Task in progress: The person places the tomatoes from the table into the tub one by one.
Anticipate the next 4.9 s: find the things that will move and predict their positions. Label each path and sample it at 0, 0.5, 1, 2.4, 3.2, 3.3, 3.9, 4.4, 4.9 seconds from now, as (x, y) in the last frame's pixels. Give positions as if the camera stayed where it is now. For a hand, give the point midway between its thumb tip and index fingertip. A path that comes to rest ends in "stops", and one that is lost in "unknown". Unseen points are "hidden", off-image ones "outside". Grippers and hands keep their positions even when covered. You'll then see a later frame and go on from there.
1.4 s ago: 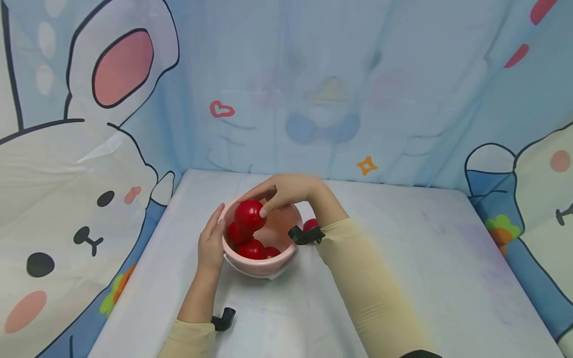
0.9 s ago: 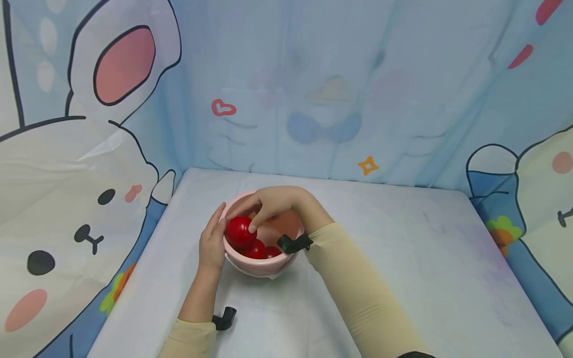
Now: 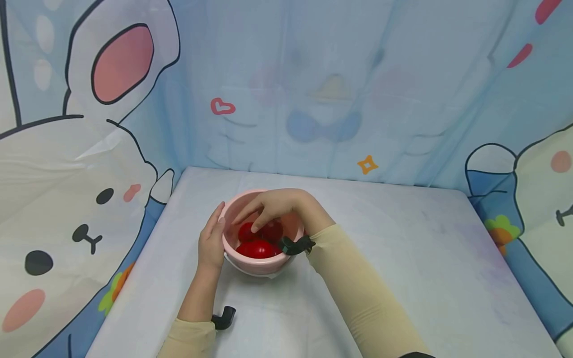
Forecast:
red tomato: (314, 228) (314, 228) (314, 228) (314, 228) (315, 229) (315, 228) (319, 219) (326, 197) (322, 190)
right hand: (261, 227) (272, 217) (301, 205) (333, 225) (331, 225) (331, 225) (335, 214) (343, 193) (340, 187)

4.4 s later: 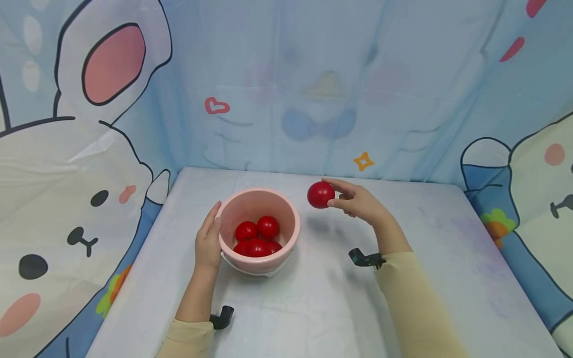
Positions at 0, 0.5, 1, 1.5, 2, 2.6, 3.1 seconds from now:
red tomato: (321, 195) (317, 187) (298, 186) (268, 196) (249, 221) (242, 233) (238, 232)
right hand: (339, 191) (336, 184) (318, 181) (287, 191) (267, 216) (260, 228) (261, 223)

